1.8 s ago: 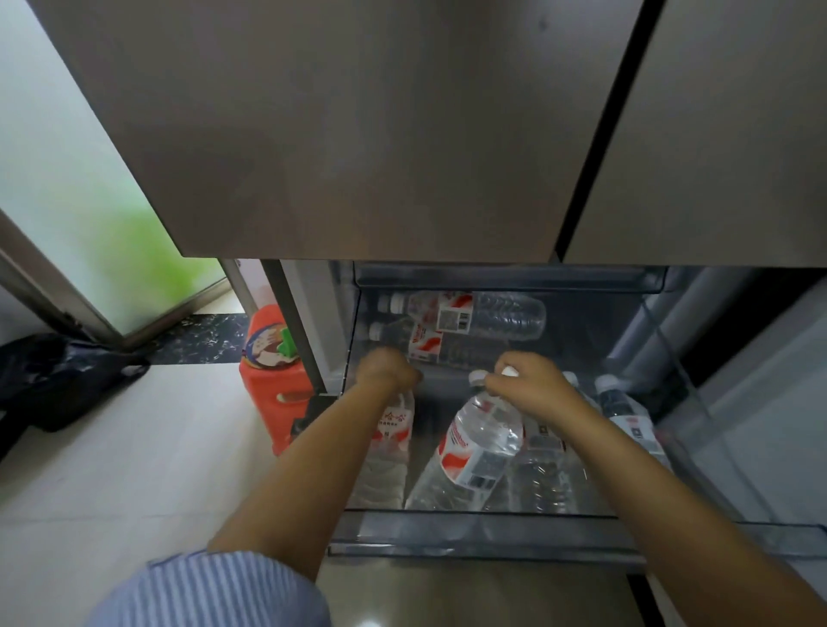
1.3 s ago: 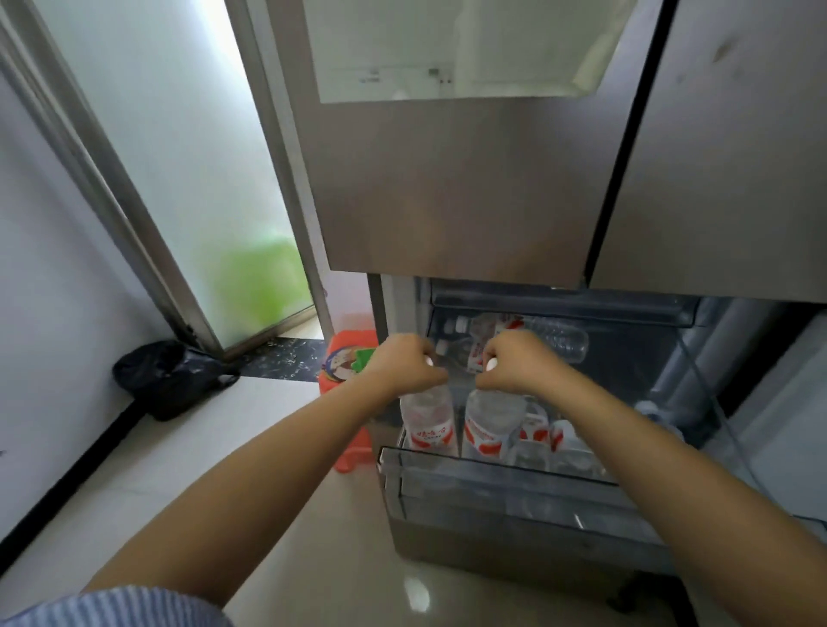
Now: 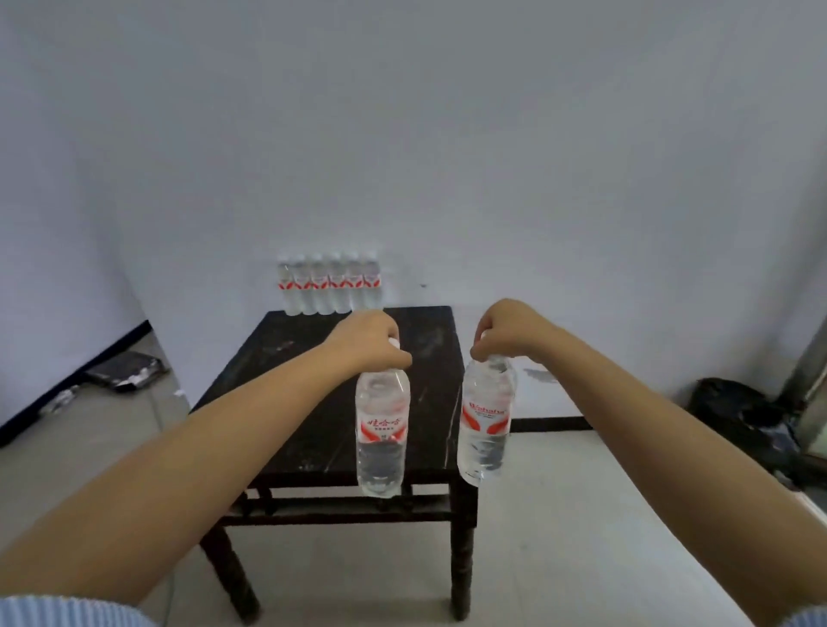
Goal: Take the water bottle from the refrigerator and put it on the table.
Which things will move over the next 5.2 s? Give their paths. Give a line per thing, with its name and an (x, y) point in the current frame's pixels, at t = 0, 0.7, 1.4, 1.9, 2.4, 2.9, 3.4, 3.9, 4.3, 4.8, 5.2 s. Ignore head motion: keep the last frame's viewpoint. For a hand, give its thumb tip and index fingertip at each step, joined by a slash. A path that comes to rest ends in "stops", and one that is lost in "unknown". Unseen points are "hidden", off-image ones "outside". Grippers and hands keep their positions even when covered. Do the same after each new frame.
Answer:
clear water bottle with red label: (382, 424) (310, 284) (368, 255) (384, 275) stops
clear water bottle with red label: (486, 414) (385, 299) (406, 271) stops
left hand: (409, 354)/(396, 354) (321, 264)/(320, 257) (375, 244)/(379, 242) (391, 264)/(392, 261) (389, 263)/(388, 259) (387, 234)/(393, 234) (529, 299)/(536, 305) outside unknown
right hand: (469, 351)/(473, 345) (379, 271)/(383, 269) (403, 252)/(407, 251) (402, 261)/(403, 260) (400, 262)/(402, 254) (416, 228)/(421, 227) (573, 307)/(587, 308) unknown

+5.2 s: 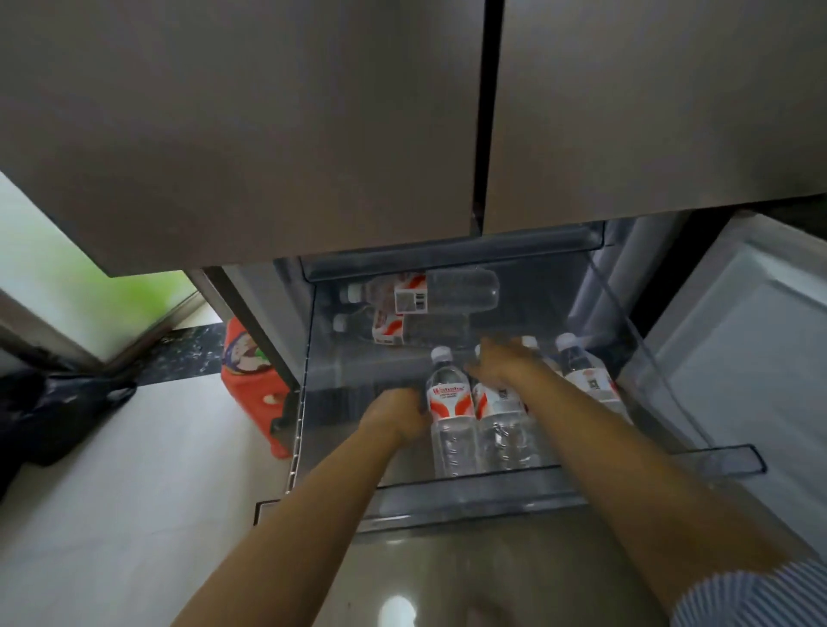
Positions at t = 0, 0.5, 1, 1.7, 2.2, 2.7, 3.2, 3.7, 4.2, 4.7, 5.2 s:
clear water bottle with red label: (451, 414) (450, 417) (439, 410) outside hidden hidden hidden hidden hidden hidden hidden
clear water bottle with red label: (503, 416) (522, 405) (535, 415) (462, 527) hidden hidden hidden hidden hidden hidden hidden
left hand: (432, 412)/(423, 417) (457, 363)/(443, 369) (445, 349)/(441, 341) (151, 560)/(89, 527) unknown
right hand: (463, 360)/(475, 361) (505, 327)/(516, 327) (523, 342)/(539, 347) (306, 350)/(269, 312) unknown

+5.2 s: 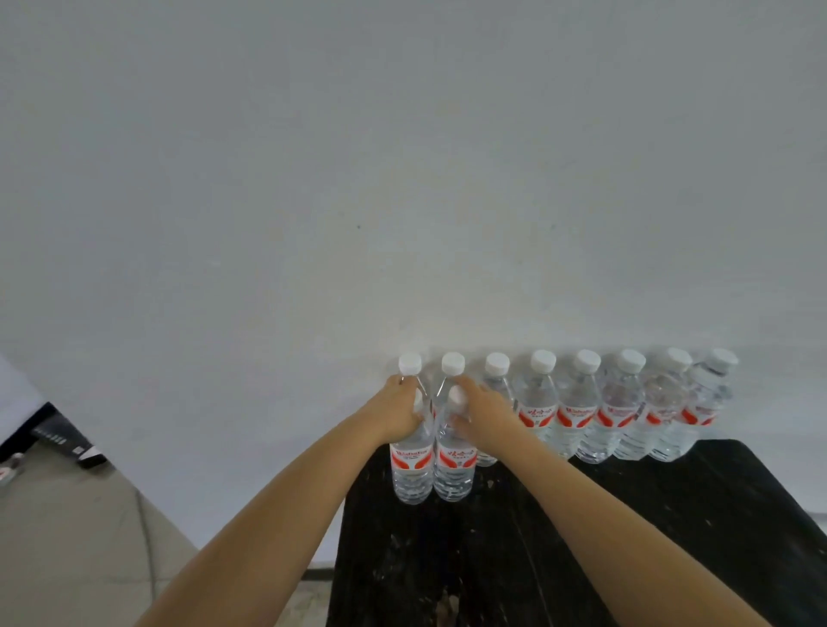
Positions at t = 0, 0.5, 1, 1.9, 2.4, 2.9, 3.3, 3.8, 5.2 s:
left hand: (423, 412)/(420, 376) (429, 432)/(428, 414) unknown
right hand: (448, 414)/(450, 376) (521, 408)/(514, 380) unknown

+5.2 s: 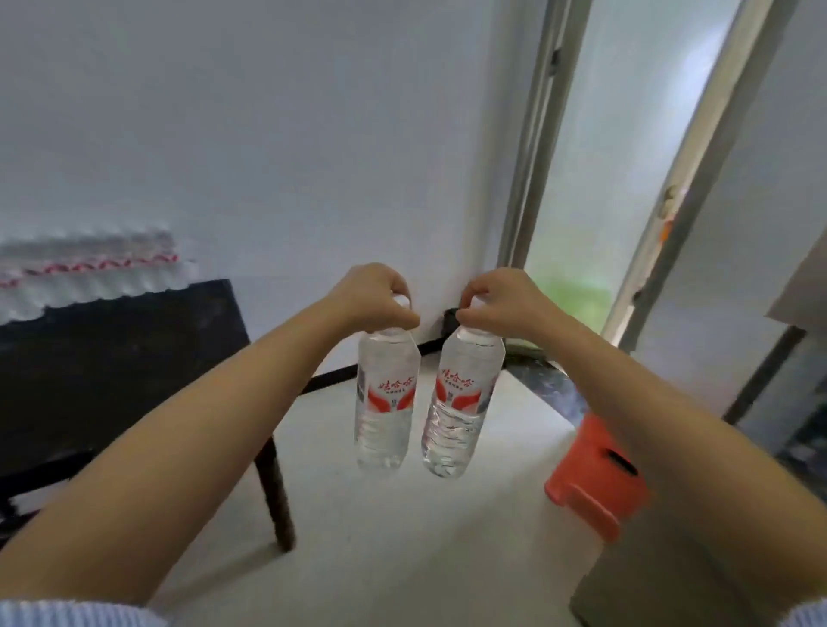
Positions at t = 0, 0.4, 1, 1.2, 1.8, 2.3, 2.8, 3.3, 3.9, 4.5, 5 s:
clear water bottle with red label: (386, 388) (91, 340) outside outside outside (22, 272) (5, 261) (5, 261) hidden hidden hidden
clear water bottle with red label: (463, 390) (209, 321) (68, 294) (26, 274) (34, 254) (43, 264) (36, 259) (36, 259) hidden hidden hidden
left hand: (418, 319)/(416, 312) (107, 289)/(109, 284) outside outside (0, 244)/(6, 240) (22, 252)/(28, 249) outside (103, 217)/(111, 223) (359, 299)/(371, 301) (639, 384)/(637, 385) (774, 444)/(768, 445)
right hand: (457, 310)/(455, 308) (187, 282)/(190, 279) (50, 265)/(49, 267) (26, 251)/(20, 250) (37, 242)/(38, 243) (39, 251)/(40, 252) (51, 241)/(59, 242) (130, 211)/(144, 212) (388, 331)/(395, 340) (741, 456)/(749, 471) outside

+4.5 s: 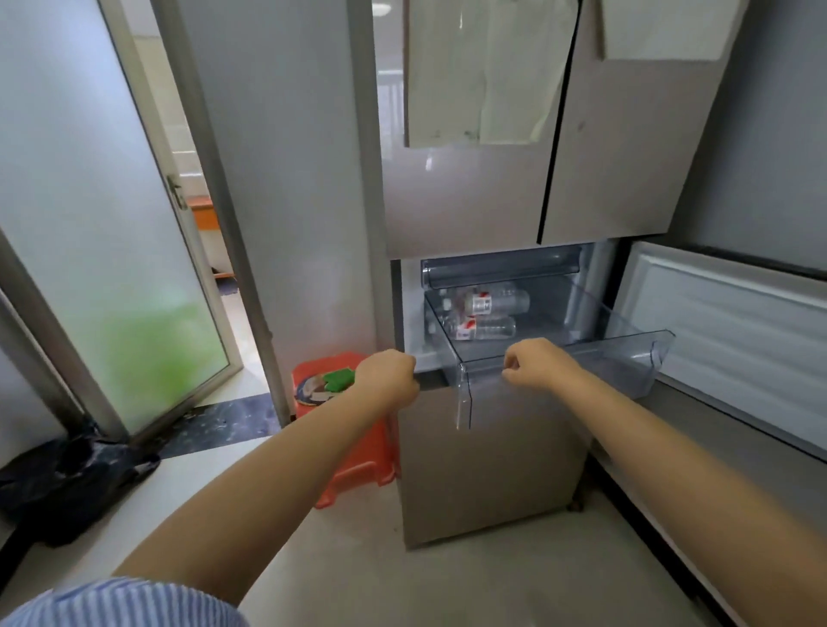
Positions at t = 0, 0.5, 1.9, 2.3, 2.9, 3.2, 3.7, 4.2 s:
clear water bottle with red label: (490, 303) (490, 303) (499, 342) (540, 360) (564, 364) (567, 353) (545, 296) (444, 319)
clear water bottle with red label: (477, 328) (477, 328) (477, 328) (477, 328) (485, 344) (489, 339) (496, 302) (410, 361)
left hand: (408, 377)/(400, 378) (452, 336)/(446, 339) (447, 336)/(440, 327) (459, 337)/(455, 330) (467, 352)/(458, 337) (467, 360)/(459, 345) (488, 274)/(474, 278) (369, 303)/(354, 314)
right hand: (507, 370)/(508, 373) (495, 319)/(493, 313) (494, 351)/(482, 327) (543, 365)/(528, 346) (547, 371)/(528, 358) (528, 353)/(518, 349) (538, 284)/(544, 285) (405, 277)/(400, 280)

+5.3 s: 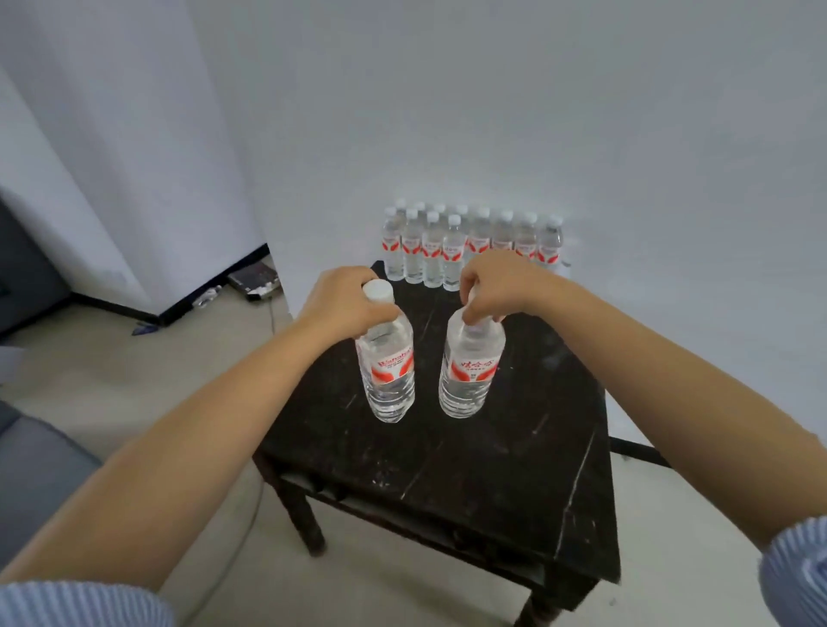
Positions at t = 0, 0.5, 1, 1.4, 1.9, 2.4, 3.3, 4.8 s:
clear water bottle with red label: (470, 358) (445, 272) (490, 254) (494, 254) (494, 252) (492, 243) hidden hidden
clear water bottle with red label: (385, 357) (390, 241) (447, 223) (467, 232) (469, 238) (469, 230) hidden hidden
left hand: (400, 308)/(385, 299) (416, 233)/(403, 223) (466, 225)/(458, 216) (479, 234)/(478, 231) (480, 234)/(483, 229) (475, 218)/(478, 212) (802, 474)/(814, 466) unknown
right hand: (454, 317)/(459, 308) (452, 246)/(454, 242) (492, 237)/(495, 233) (496, 240)/(497, 235) (498, 233)/(497, 231) (501, 223)/(505, 213) outside unknown

